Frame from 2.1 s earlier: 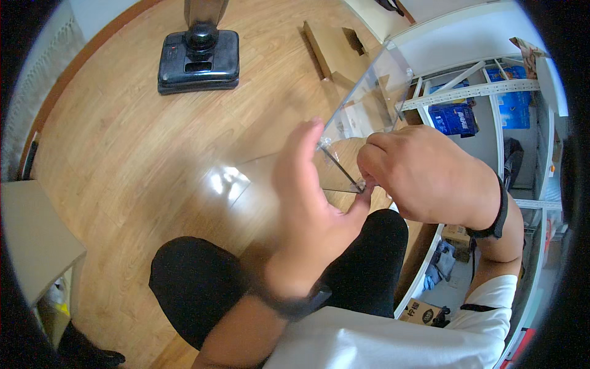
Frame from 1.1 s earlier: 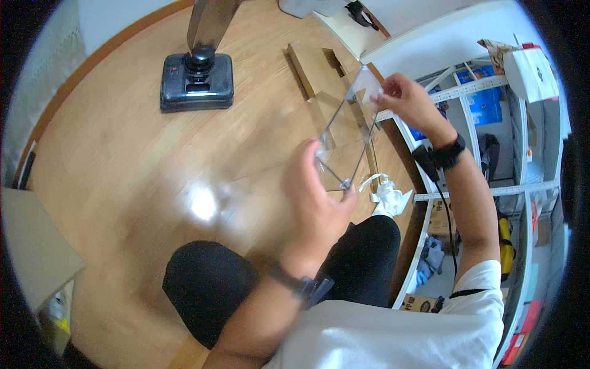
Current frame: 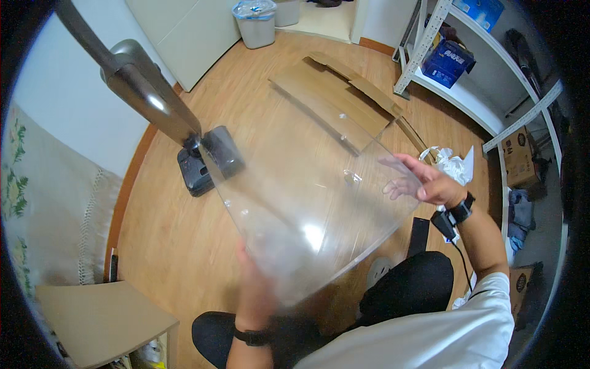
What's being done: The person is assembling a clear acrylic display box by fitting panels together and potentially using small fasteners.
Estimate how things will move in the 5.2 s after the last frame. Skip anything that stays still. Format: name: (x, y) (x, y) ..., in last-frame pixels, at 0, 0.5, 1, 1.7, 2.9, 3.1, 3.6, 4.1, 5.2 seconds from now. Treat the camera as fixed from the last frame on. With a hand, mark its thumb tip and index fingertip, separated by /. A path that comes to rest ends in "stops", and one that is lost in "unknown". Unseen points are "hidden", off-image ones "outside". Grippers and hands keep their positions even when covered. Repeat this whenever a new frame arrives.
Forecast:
clear acrylic box assembly: (309, 198) (307, 155) (302, 192) (283, 220) (298, 226) stops
left hand: (271, 266)/(249, 230) (289, 275)/(258, 229) (274, 272)/(247, 230) (252, 264)/(230, 228) (329, 292)/(326, 276) (339, 290)/(334, 273) (358, 311)/(350, 291) (339, 306)/(340, 288) (382, 231)/(383, 232)
right hand: (416, 195)/(390, 155) (384, 213)/(367, 174) (367, 230)/(353, 188) (340, 224)/(332, 195) (418, 331)/(447, 300) (421, 341)/(447, 314) (435, 344)/(430, 323) (404, 190)/(407, 183) (389, 228)/(387, 223)

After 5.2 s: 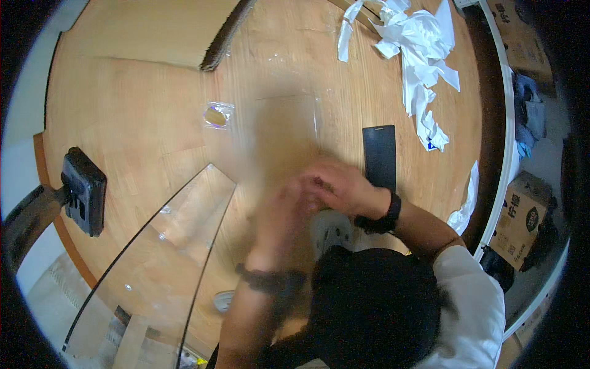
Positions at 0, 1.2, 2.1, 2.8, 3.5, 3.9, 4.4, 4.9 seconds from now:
clear acrylic box assembly: (155, 272) (155, 272) (155, 272) (159, 289) (154, 276) (171, 272) (174, 275) (171, 267)
left hand: (300, 190)/(305, 185) (264, 339)/(265, 332) outside outside outside outside outside outside
right hand: (309, 182)/(304, 174) (296, 82)/(301, 82) (276, 169)/(270, 167) (283, 172)/(282, 170) (336, 103)/(332, 97) (335, 94)/(332, 89) (325, 104)/(320, 97) (319, 107)/(316, 100)

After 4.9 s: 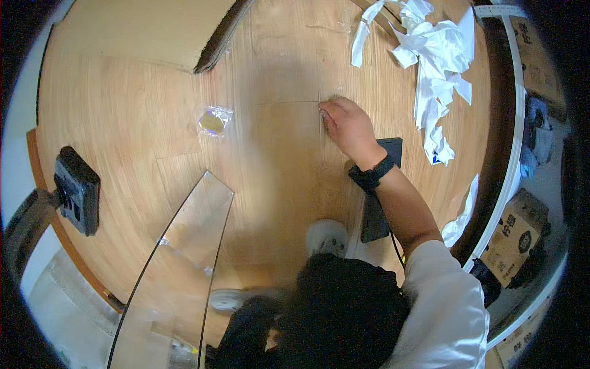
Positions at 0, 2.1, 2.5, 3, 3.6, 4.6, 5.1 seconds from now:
clear acrylic box assembly: (172, 279) (143, 291) (142, 297) (146, 301) (152, 302) (137, 282) (117, 259)
right hand: (330, 114)/(327, 106) outside outside outside outside (372, 90)/(373, 82) (339, 107)/(338, 99)

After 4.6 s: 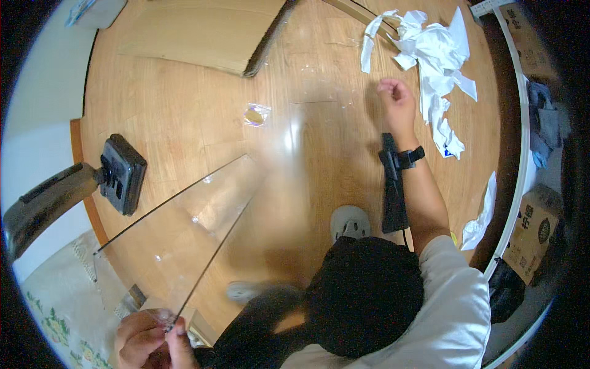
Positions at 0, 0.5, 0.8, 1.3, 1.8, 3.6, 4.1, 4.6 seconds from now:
clear acrylic box assembly: (171, 242) (156, 217) (152, 215) (147, 220) (150, 222) (158, 210) (151, 220) (145, 230)
left hand: (181, 329)/(158, 327) (118, 287)/(99, 273) (110, 285)/(93, 268) (122, 284)/(88, 261) (137, 284)/(95, 261) (189, 356)/(196, 335) unknown
right hand: (375, 86)/(376, 80) (353, 105)/(351, 98) (356, 105)/(353, 99) (366, 103)/(366, 98) (203, 205)/(201, 184) (343, 134)/(345, 131) (321, 117)/(319, 110) (311, 111)/(310, 108)

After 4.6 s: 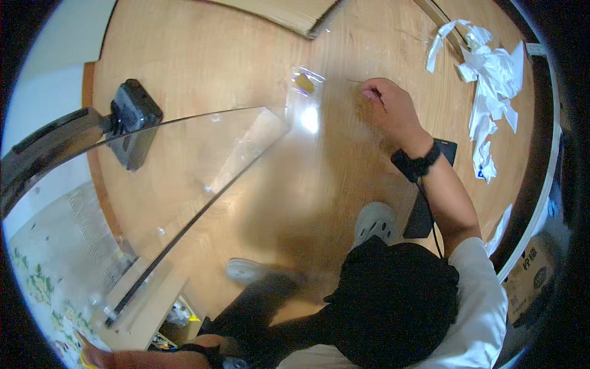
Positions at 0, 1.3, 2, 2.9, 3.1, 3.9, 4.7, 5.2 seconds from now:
clear acrylic box assembly: (152, 198) (162, 185) stops
small clear plastic fastener: hidden hidden hidden hidden hidden (389, 193) (385, 220) (380, 219)
right hand: (368, 96)/(366, 93) (390, 146)/(389, 138) (394, 118)/(393, 112) (398, 119)/(395, 112) (395, 117)/(391, 113) (397, 198)/(405, 189) (395, 228)/(406, 219) (390, 225)/(399, 222)

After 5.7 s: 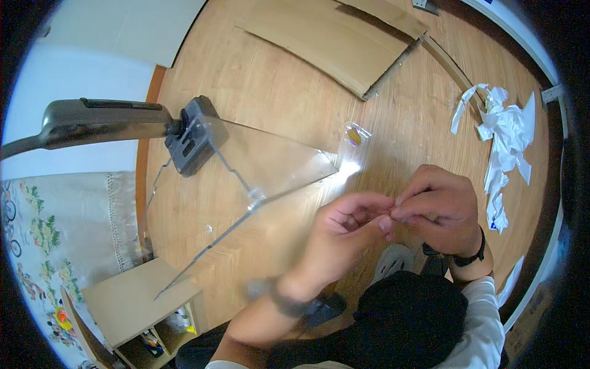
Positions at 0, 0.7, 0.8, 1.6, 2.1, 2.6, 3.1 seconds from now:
clear acrylic box assembly: (230, 194) (230, 194) (230, 194) (236, 181) (232, 174) stops
small clear plastic fastener: (392, 211) (342, 254) (332, 264) (284, 215) (275, 213) stops
left hand: (388, 220)/(390, 198) (340, 268)/(325, 245) (335, 279)/(315, 251) (240, 243)/(228, 163) (246, 221)/(252, 170) (250, 220)/(254, 172) (249, 220)/(252, 179)
right hand: (401, 217)/(401, 214) (358, 265)/(347, 265) (350, 276)/(339, 276) (295, 226)/(295, 217) (289, 223)/(283, 219) (285, 218)/(286, 213) (290, 219)/(284, 207)

